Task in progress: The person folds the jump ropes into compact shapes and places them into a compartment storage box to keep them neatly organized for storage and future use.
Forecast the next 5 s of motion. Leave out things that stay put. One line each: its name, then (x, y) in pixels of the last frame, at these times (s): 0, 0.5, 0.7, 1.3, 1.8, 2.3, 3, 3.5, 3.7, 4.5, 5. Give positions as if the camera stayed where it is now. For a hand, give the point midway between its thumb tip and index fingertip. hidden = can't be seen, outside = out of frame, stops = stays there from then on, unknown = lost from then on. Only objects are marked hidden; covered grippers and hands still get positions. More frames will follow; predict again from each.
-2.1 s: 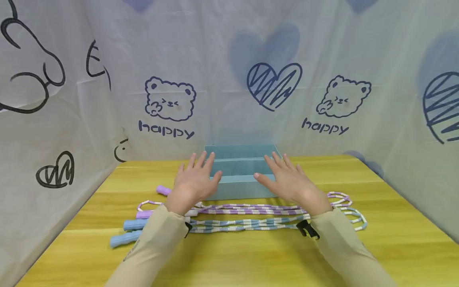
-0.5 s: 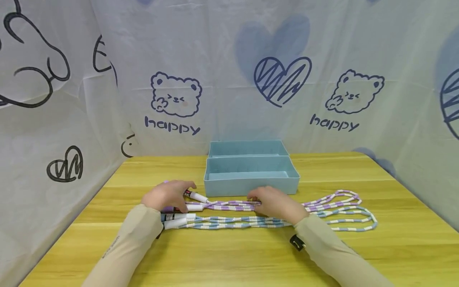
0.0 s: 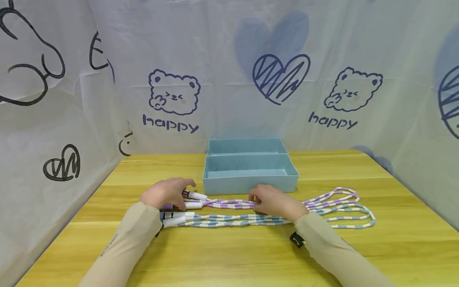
purple and white beaded jump rope: (229, 203) (228, 203) (228, 203) (228, 203) (232, 191) (231, 180) (239, 166) (235, 154) (233, 138) (247, 128) (269, 144)
left hand: (191, 195) (188, 199) (187, 201) (187, 199) (201, 187) (213, 198) (207, 193) (200, 178) (200, 168) (234, 154) (251, 162)
right hand: (248, 202) (248, 202) (249, 202) (250, 202) (242, 193) (237, 187) (260, 172) (270, 169) (280, 168) (266, 140) (250, 142)

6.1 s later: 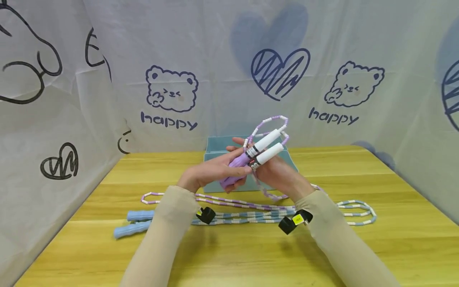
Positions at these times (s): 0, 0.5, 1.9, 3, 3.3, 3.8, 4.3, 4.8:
purple and white beaded jump rope: (258, 153) (251, 151) (243, 157) (242, 162) (243, 168) stops
light blue compartment storage box: (248, 166) (248, 166) (241, 166) (240, 160) stops
left hand: (252, 160) (243, 158) (233, 159) (235, 169) (247, 175) (239, 177) (237, 180) (234, 180)
right hand: (239, 143) (249, 149) (262, 165) (247, 172) (242, 167) (246, 162) (247, 167) (249, 165)

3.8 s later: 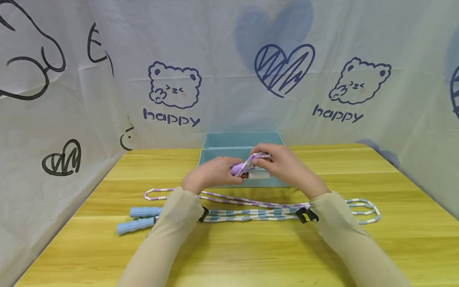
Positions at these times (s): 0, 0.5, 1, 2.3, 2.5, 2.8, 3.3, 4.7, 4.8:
purple and white beaded jump rope: (245, 167) (245, 169) (244, 167) (239, 151) (238, 151) (236, 149) (241, 157) (235, 150) (236, 151)
left hand: (242, 175) (240, 178) (236, 178) (236, 159) (235, 153) (232, 155) (236, 163) (230, 156) (231, 158)
right hand: (249, 160) (250, 165) (252, 163) (247, 171) (243, 179) (249, 167) (265, 151) (251, 185) (250, 182)

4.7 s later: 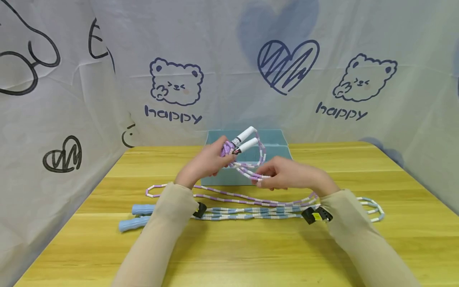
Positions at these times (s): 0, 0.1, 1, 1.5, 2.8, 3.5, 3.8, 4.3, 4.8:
purple and white beaded jump rope: (237, 148) (239, 150) (251, 170) (258, 175) (254, 169) (244, 147) (242, 146) (245, 150) (243, 156)
left hand: (232, 154) (233, 156) (251, 170) (253, 177) (250, 168) (240, 146) (239, 146) (242, 151) (241, 156)
right hand: (253, 183) (253, 181) (253, 160) (255, 159) (264, 163) (253, 166) (251, 171) (248, 177) (250, 174)

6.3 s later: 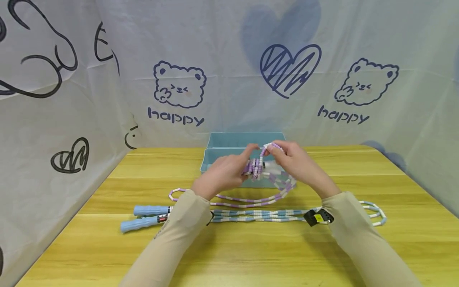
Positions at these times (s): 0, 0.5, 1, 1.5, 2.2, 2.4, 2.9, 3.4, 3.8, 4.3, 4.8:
purple and white beaded jump rope: (257, 167) (262, 170) (261, 170) (256, 160) (243, 146) (241, 143) (237, 137) (234, 137) (238, 142) (253, 157) (257, 164)
left hand: (252, 162) (256, 168) (256, 169) (253, 161) (240, 148) (237, 146) (232, 139) (226, 139) (229, 145) (248, 158) (260, 166)

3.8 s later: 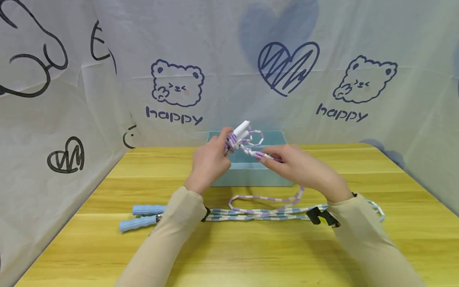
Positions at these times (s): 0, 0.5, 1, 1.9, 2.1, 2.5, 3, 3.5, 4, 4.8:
purple and white beaded jump rope: (236, 141) (251, 156) (255, 163) (261, 163) (260, 161) (254, 149) (253, 148) (250, 145) (243, 144) (246, 154)
left hand: (227, 144) (246, 157) (259, 165) (262, 160) (263, 158) (255, 145) (254, 136) (250, 133) (244, 137) (245, 154)
right hand: (257, 163) (256, 146) (257, 147) (271, 149) (273, 148) (270, 143) (258, 154) (267, 145) (263, 171) (267, 158)

